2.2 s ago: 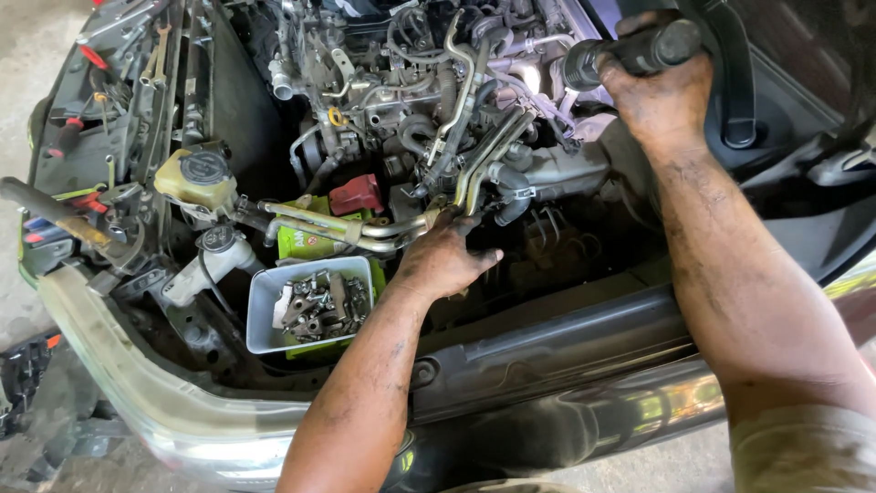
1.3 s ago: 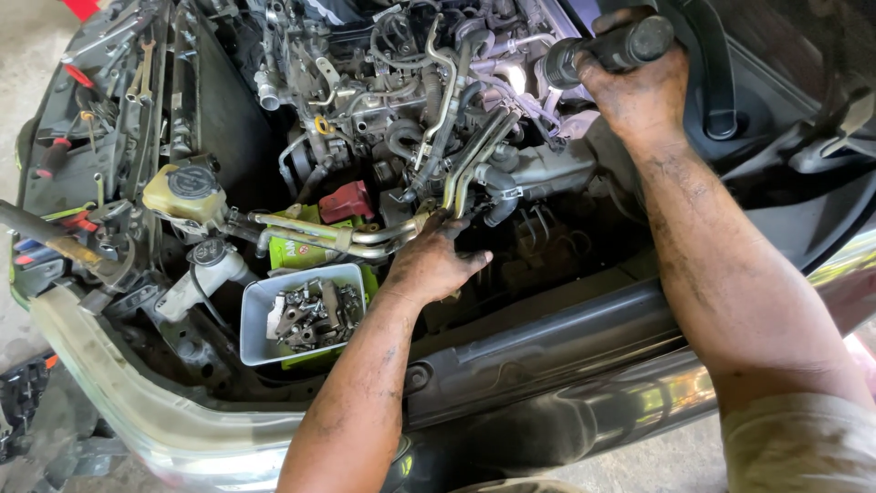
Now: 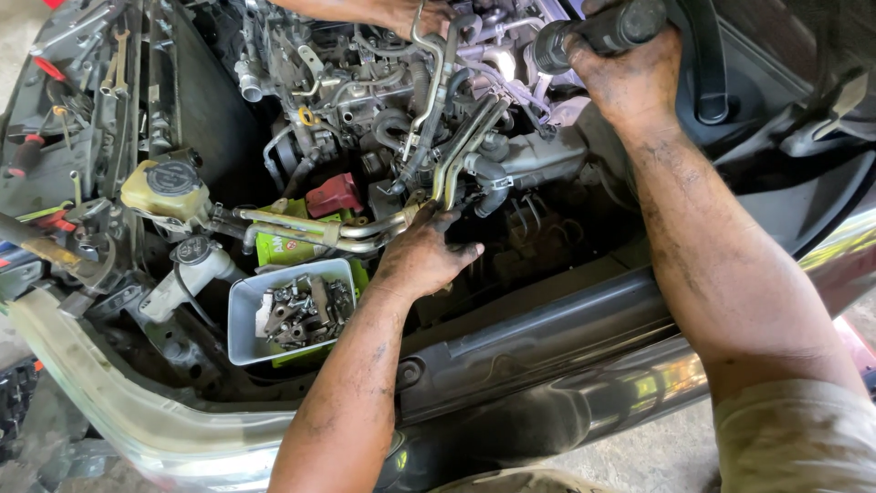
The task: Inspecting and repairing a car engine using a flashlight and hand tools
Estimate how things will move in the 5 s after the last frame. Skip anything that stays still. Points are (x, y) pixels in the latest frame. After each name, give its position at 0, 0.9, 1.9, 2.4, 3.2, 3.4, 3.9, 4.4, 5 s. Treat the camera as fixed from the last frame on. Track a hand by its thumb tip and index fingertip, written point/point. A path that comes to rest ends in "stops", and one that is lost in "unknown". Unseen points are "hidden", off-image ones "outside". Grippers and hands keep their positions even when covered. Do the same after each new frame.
right hand: (571, 32)/(587, 15) (570, 35)/(587, 17) (573, 32)/(595, 16) (573, 32)/(593, 16) (578, 26)/(617, 12) (577, 27)/(625, 6) (577, 25)/(619, 6) (577, 27)/(615, 9) (578, 29)/(628, 13)

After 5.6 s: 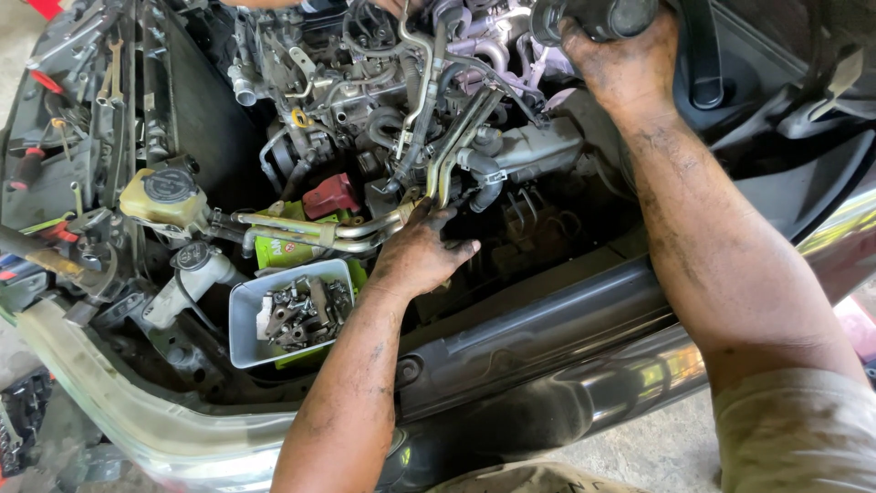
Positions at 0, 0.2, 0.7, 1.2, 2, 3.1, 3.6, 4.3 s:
black flashlight: (594, 15) (595, 14) (594, 18) (596, 18) (599, 16) (559, 44) (539, 75) (542, 71)
right hand: (567, 17)/(601, 1) (567, 15)/outside (566, 19)/outside (565, 17)/(595, 2) (565, 18)/(601, 3) (541, 61)/(548, 31) (531, 108)/(527, 69) (535, 101)/(533, 67)

